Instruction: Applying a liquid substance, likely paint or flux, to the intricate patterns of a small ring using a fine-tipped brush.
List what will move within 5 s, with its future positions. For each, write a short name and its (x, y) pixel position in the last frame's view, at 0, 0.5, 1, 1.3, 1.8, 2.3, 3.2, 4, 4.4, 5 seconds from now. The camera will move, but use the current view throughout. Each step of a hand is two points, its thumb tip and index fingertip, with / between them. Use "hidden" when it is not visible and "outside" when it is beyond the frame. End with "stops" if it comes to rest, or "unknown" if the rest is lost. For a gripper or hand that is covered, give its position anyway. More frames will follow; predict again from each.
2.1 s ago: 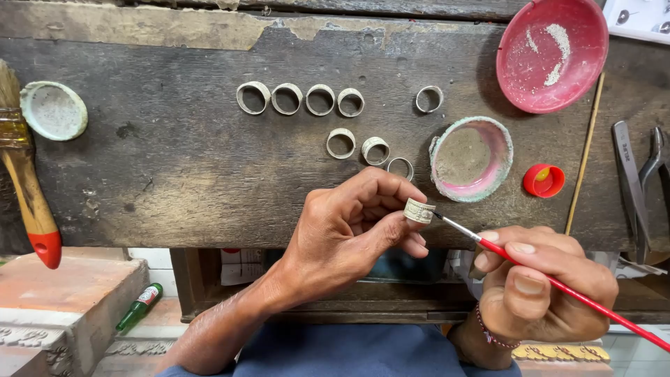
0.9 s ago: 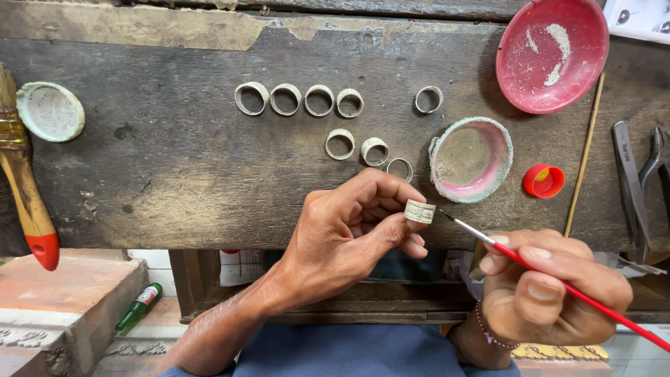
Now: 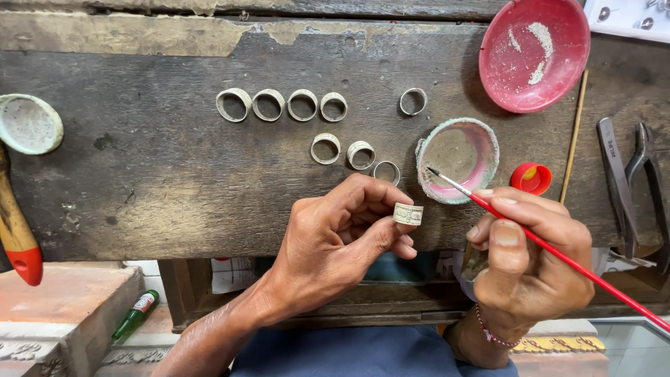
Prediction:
patterned silver ring: (407, 214) (408, 214) (405, 215) (404, 216) (405, 215) (406, 215) (403, 218) (401, 228) (413, 244) (404, 267)
fine-tipped red brush: (551, 248) (547, 248) (547, 268) (542, 289) (540, 287) (543, 287) (551, 279) (570, 278) (565, 278) (543, 287)
left hand: (402, 222)/(407, 209) (399, 220)/(408, 207) (396, 221)/(404, 209) (405, 225)/(403, 215) (406, 225)/(402, 215) (409, 224)/(405, 214) (399, 223)/(402, 213) (398, 230)/(398, 219) (407, 245)/(409, 239) (393, 263)/(401, 260)
right hand: (507, 218)/(508, 206) (502, 216)/(503, 204) (516, 246)/(520, 239) (509, 268)/(515, 259) (502, 261)/(506, 254) (511, 266)/(513, 254) (533, 267)/(535, 254) (541, 254)/(536, 237) (542, 259)/(538, 239) (524, 264)/(517, 243)

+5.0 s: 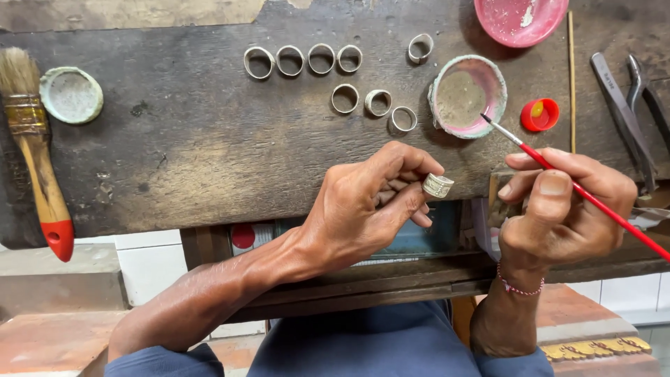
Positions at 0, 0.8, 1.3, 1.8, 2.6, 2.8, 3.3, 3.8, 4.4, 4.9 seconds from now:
patterned silver ring: (438, 185) (440, 218) (440, 218) (442, 217) (442, 219) (440, 214) (447, 211) (451, 209) (446, 192) (443, 177)
fine-tipped red brush: (578, 188) (565, 214) (568, 225) (566, 226) (573, 235) (570, 231) (582, 91) (600, 126) (620, 145) (595, 156)
left hand: (426, 187)/(434, 176) (441, 223)/(443, 209) (446, 223)/(442, 209) (447, 223)/(444, 210) (436, 219)/(440, 207) (429, 215)/(437, 202) (427, 213)/(444, 198) (435, 212)/(446, 197) (431, 194)/(441, 181) (432, 178)/(442, 166)
right hand: (555, 168)/(544, 155) (538, 178)/(524, 167) (541, 191)/(539, 180) (543, 193)/(535, 183) (535, 189)/(533, 183) (551, 192)/(548, 169) (566, 82)/(558, 47) (587, 111)/(598, 79) (595, 119)/(612, 67) (545, 127)/(518, 119)

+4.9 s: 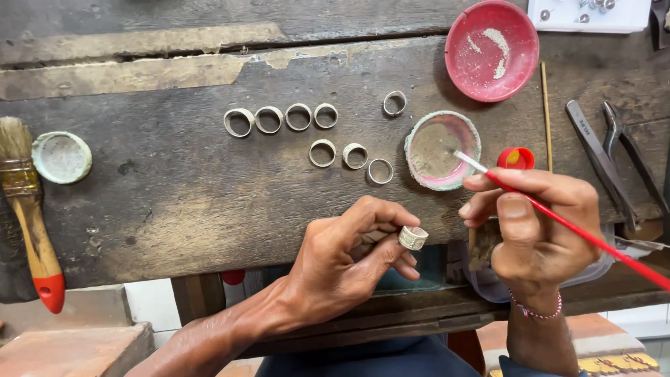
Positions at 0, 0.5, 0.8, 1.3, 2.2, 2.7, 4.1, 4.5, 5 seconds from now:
patterned silver ring: (412, 238) (413, 237) (413, 236) (412, 232) (406, 228) (405, 230) stops
fine-tipped red brush: (560, 219) (541, 205) (535, 204) (533, 197) (513, 182) (485, 173) (511, 198) (573, 241) (530, 236)
crusted pink and pale green cup: (443, 150) (443, 150) (443, 150) (443, 150) (443, 150) (440, 153) (443, 184) stops
left hand: (403, 237)/(412, 227) (406, 238)/(413, 225) (405, 236)/(413, 224) (402, 235)/(410, 221) (398, 235)/(400, 222) (390, 234)/(400, 228) (397, 238)/(399, 229) (386, 239)/(395, 224) (389, 236)/(400, 223)
right hand: (512, 189)/(490, 174) (500, 184)/(494, 182) (491, 186)/(488, 181) (499, 184)/(491, 177) (485, 155)/(485, 128) (459, 136)/(450, 113) (476, 175)/(479, 147) (555, 224)/(550, 171) (503, 219)/(507, 212)

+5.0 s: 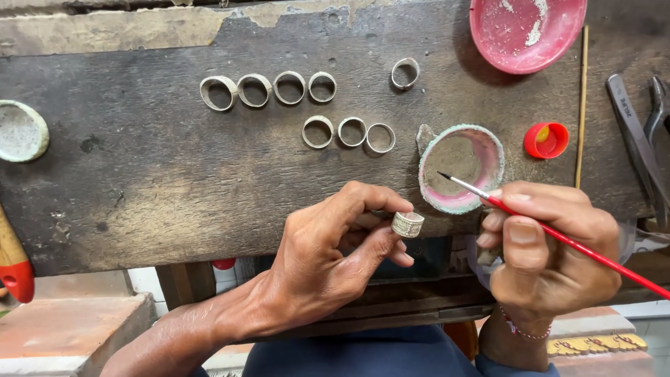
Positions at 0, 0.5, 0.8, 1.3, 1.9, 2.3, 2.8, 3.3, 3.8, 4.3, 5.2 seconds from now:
fine-tipped red brush: (556, 234) (548, 232) (546, 232) (551, 233) (547, 295) (546, 288) (546, 292) (540, 291) (534, 289) stops
left hand: (392, 229)/(405, 214) (393, 228)/(406, 213) (394, 229)/(406, 215) (395, 228)/(403, 216) (396, 228)/(390, 222) (398, 227)/(391, 224) (400, 228)/(393, 222) stops
right hand: (526, 213)/(529, 204) (505, 205)/(506, 197) (506, 206)/(507, 195) (519, 215)/(515, 205) (515, 272)/(520, 264) (518, 267)/(520, 257) (511, 267)/(516, 261) (504, 267)/(507, 260) (497, 267)/(501, 258) (503, 268)/(508, 257) (498, 266)/(502, 259)

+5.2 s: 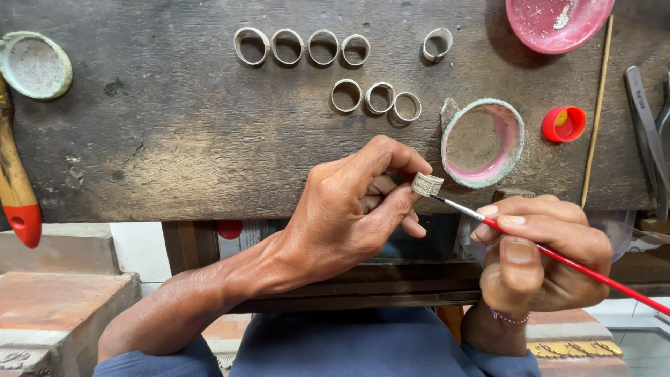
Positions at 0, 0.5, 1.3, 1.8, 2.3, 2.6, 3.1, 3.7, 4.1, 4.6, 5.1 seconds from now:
fine-tipped red brush: (552, 253) (556, 256) (577, 243) (571, 222) (565, 220) (566, 216) (573, 223) (569, 206) (565, 205) (563, 202) (562, 238)
left hand: (425, 189)/(420, 179) (422, 188)/(422, 180) (412, 190)/(423, 178) (411, 185)/(426, 171) (416, 185)/(425, 171) (415, 183)/(426, 171) (410, 185)/(421, 175) (411, 186)/(426, 172) (415, 185)/(427, 171) (410, 185)/(424, 171) (405, 184)/(420, 172)
right hand: (517, 231)/(520, 227) (521, 232)/(526, 228) (548, 221)/(556, 216) (524, 189)/(530, 183) (519, 185)/(520, 181) (528, 192)/(532, 187) (541, 204)/(546, 194) (533, 178)/(533, 172) (524, 172)/(525, 167) (528, 175)/(523, 174) (553, 227)/(554, 222)

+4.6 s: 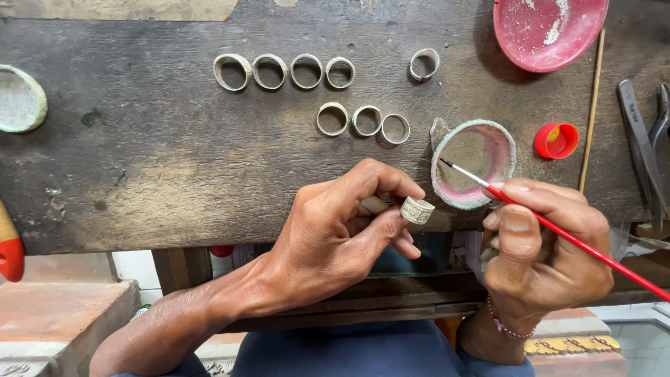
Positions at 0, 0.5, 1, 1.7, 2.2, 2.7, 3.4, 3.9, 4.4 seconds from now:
fine-tipped red brush: (556, 229) (555, 268) (546, 279) (544, 275) (545, 275) stops
right hand: (520, 202)/(515, 197) (545, 258)/(547, 250) (516, 260)/(519, 252) (510, 254)/(515, 249) (513, 257)/(516, 250) (519, 259)/(522, 252) (511, 260)/(513, 250) (519, 256)/(522, 249) (521, 259)/(522, 251)

